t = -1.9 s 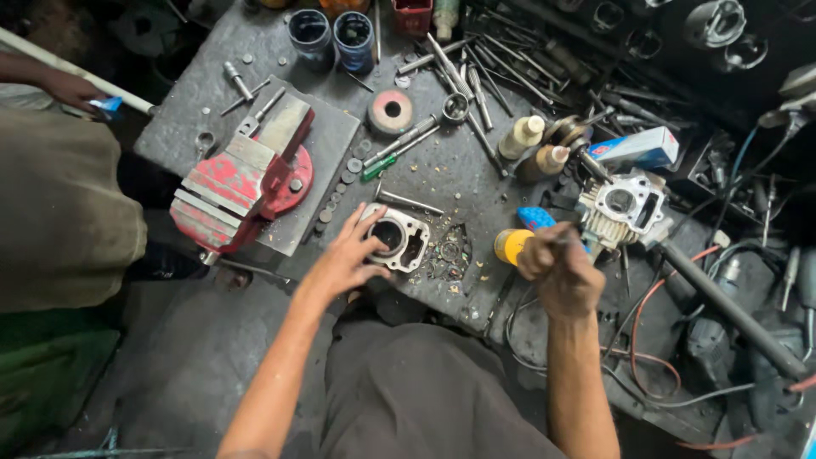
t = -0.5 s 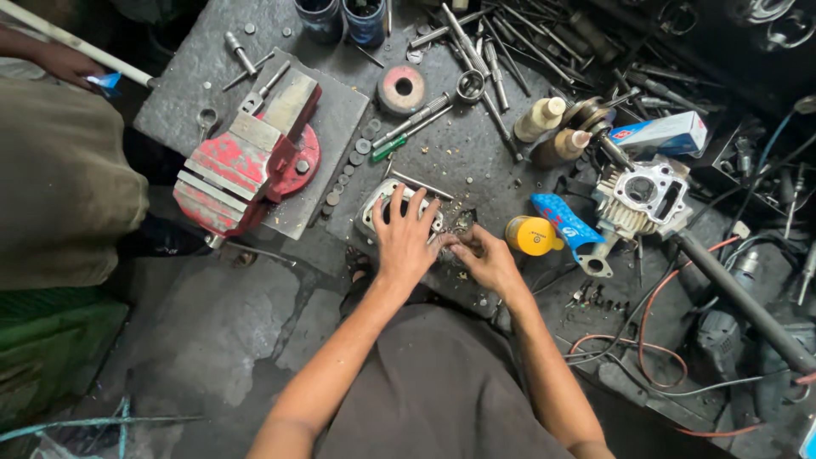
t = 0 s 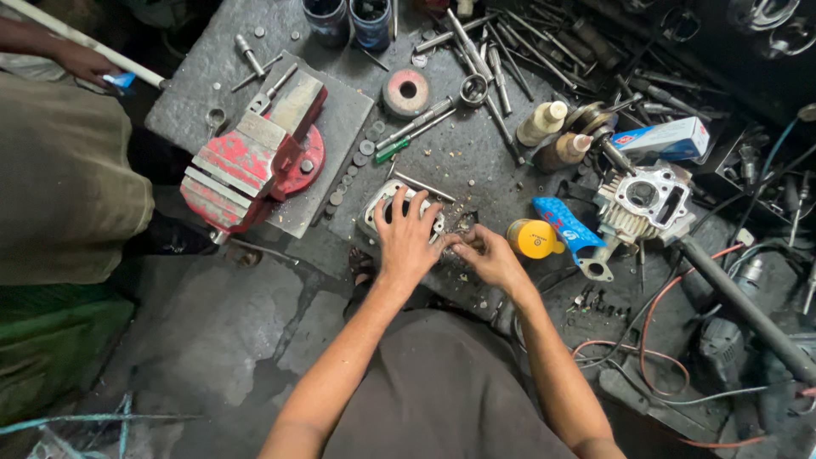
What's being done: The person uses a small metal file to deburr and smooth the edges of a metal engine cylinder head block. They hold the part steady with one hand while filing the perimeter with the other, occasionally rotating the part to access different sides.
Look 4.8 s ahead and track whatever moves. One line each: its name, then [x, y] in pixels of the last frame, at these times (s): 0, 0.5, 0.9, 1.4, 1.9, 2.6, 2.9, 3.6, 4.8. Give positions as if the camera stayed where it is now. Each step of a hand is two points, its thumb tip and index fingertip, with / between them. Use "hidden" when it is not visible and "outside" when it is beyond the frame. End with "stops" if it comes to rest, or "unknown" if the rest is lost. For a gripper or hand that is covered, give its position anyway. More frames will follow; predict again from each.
small flat metal file: [459, 238] [460, 235] [462, 232] [461, 232] [462, 235] [443, 256] [459, 243] [460, 236] [457, 226]
left hand: [456, 237]/[439, 205] [454, 238]/[436, 191] [456, 230]/[432, 188] [454, 230]/[420, 180] [448, 236]/[438, 200] [435, 251]/[414, 195] [447, 233]/[432, 189] [447, 226]/[427, 204] [442, 216]/[422, 206]
right hand: [456, 241]/[464, 239] [455, 244]/[468, 241] [457, 241]/[472, 237] [454, 240]/[468, 239] [454, 237]/[464, 238] [434, 259]/[443, 251] [448, 247]/[457, 246] [448, 237]/[462, 236] [443, 230]/[461, 231]

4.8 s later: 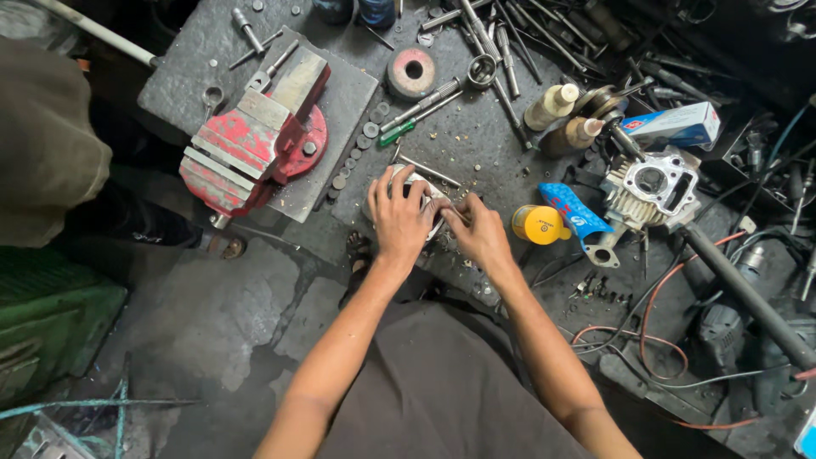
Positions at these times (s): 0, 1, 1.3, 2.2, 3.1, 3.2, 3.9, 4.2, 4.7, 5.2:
small flat metal file: [458, 212] [457, 224] [456, 226] hidden [468, 201] [481, 204] [459, 237] [456, 236] [452, 239] [448, 243]
left hand: [443, 202]/[422, 191] [450, 213]/[426, 194] [449, 216]/[426, 196] [435, 251]/[404, 201] [434, 240]/[407, 204] [429, 245]/[413, 207] [419, 250]/[420, 201] stops
right hand: [444, 216]/[462, 217] [445, 223]/[462, 228] [444, 225]/[459, 229] [466, 209]/[476, 203] [470, 219]/[471, 215] [475, 224]/[477, 215] [446, 241]/[451, 233] [447, 237]/[452, 229] [452, 233]/[457, 225] [444, 241]/[450, 234]

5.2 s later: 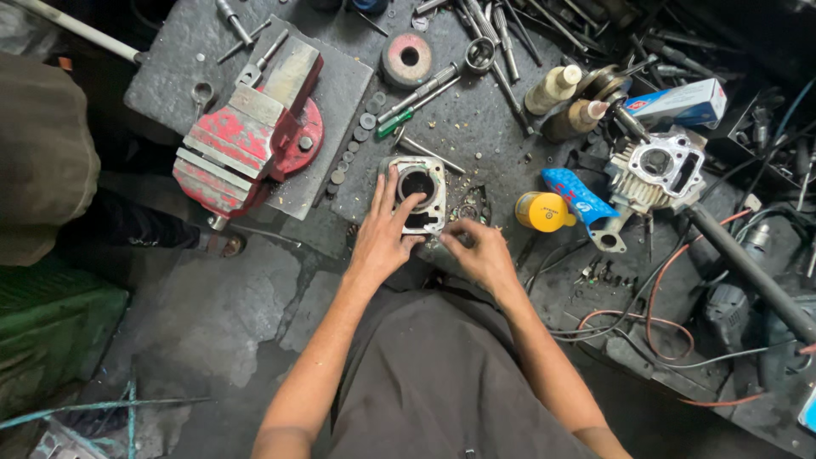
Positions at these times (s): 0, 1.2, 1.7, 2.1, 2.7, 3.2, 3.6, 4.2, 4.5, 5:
left hand: [419, 241]/[420, 194] [420, 234]/[419, 186] [420, 232]/[418, 190] [420, 233]/[416, 190] [417, 232]/[415, 188] [418, 233]/[413, 190] [417, 233]/[412, 189] [447, 234]/[418, 177] [444, 231]/[418, 184] [441, 229]/[418, 188]
right hand: [445, 232]/[451, 224] [449, 228]/[452, 222] [440, 231]/[445, 225] [446, 227]/[451, 224] [446, 231]/[451, 226] [446, 230]/[451, 225] [449, 228]/[453, 222] [441, 247]/[450, 241] [440, 248]/[452, 249] [442, 250]/[454, 255]

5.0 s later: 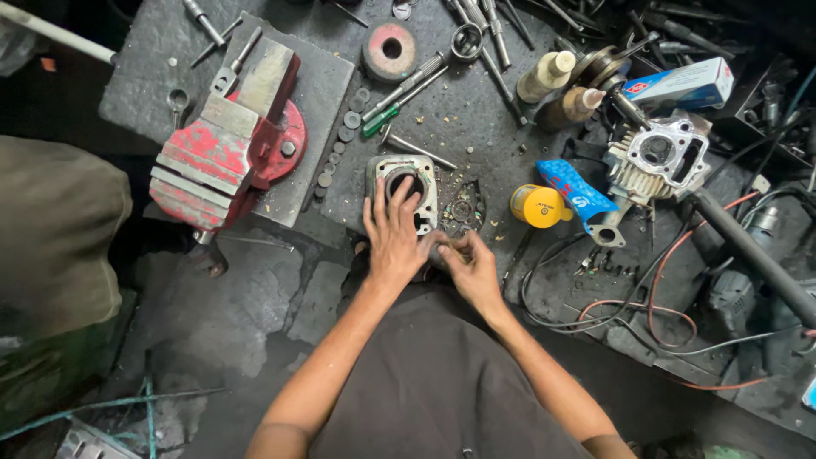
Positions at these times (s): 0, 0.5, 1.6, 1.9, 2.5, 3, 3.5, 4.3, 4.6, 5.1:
small flat metal file: [449, 245] [449, 246] [446, 246] [442, 249] [441, 245] [444, 245] [449, 243] [448, 215] [445, 211] [437, 237]
left hand: [441, 233]/[415, 193] [440, 233]/[413, 193] [437, 235]/[411, 195] [437, 246]/[415, 194] [432, 236]/[412, 194] [436, 238]/[416, 195] [440, 234]/[413, 193] [398, 246]/[413, 202] [366, 233]/[398, 197] [431, 244]/[403, 193]
right hand: [443, 251]/[456, 256] [441, 249]/[451, 253] [440, 250]/[450, 252] [437, 253]/[445, 253] [434, 251]/[444, 252] [438, 252]/[449, 253] [441, 250]/[452, 252] [454, 232]/[459, 232] [453, 228]/[457, 227] [436, 236]/[442, 235]

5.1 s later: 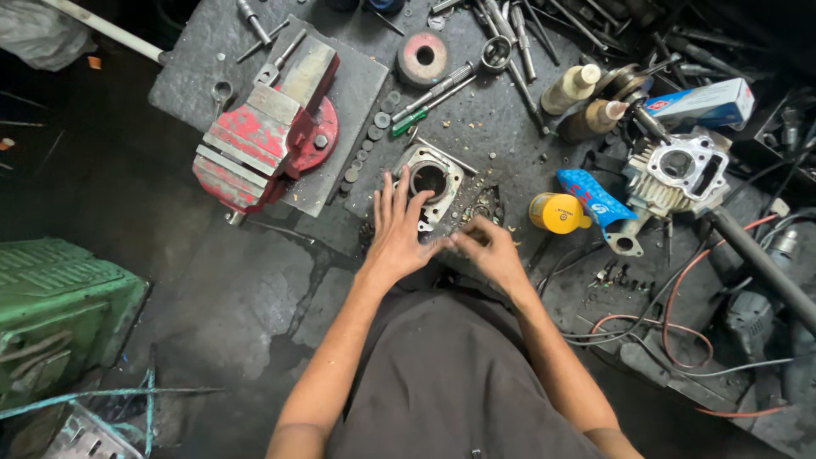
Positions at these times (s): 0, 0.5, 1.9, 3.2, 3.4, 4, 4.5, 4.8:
small flat metal file: [456, 237] [463, 233] [464, 238] [458, 229] [458, 228] [463, 217] stops
left hand: [452, 241]/[428, 190] [456, 227]/[434, 191] [459, 229]/[435, 197] [452, 226]/[425, 195] [452, 225]/[425, 194] [458, 216]/[442, 158] [460, 203]/[444, 171] [461, 214]/[448, 161]
right hand: [455, 236]/[461, 236] [455, 236]/[461, 233] [456, 234]/[459, 224] [450, 233]/[454, 227] [452, 232]/[457, 222] [456, 227]/[461, 222] [463, 219]/[468, 215] [462, 222]/[464, 219]

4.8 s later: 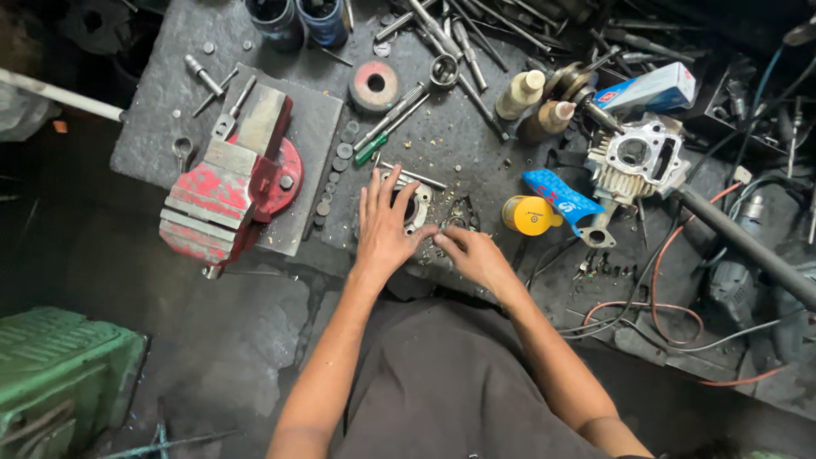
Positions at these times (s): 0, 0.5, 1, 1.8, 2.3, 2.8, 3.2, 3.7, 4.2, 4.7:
small flat metal file: [441, 231] [441, 233] [443, 220] [447, 215] [443, 223] [443, 212] [441, 221] [439, 215] [442, 205] [443, 206]
left hand: [435, 230]/[414, 181] [436, 228]/[417, 181] [436, 214]/[410, 187] [438, 208]/[412, 191] [436, 217]/[408, 177] [431, 209]/[404, 182] [436, 219]/[406, 184] [430, 213]/[402, 182] [431, 203]/[401, 184] [429, 203]/[405, 194]
right hand: [438, 237]/[440, 232] [438, 240]/[443, 233] [440, 228]/[446, 224] [443, 222]/[451, 217] [437, 229]/[442, 225] [435, 225]/[443, 220] [436, 227]/[440, 224] [436, 223]/[444, 222] [438, 218]/[447, 219] [437, 218]/[445, 215]

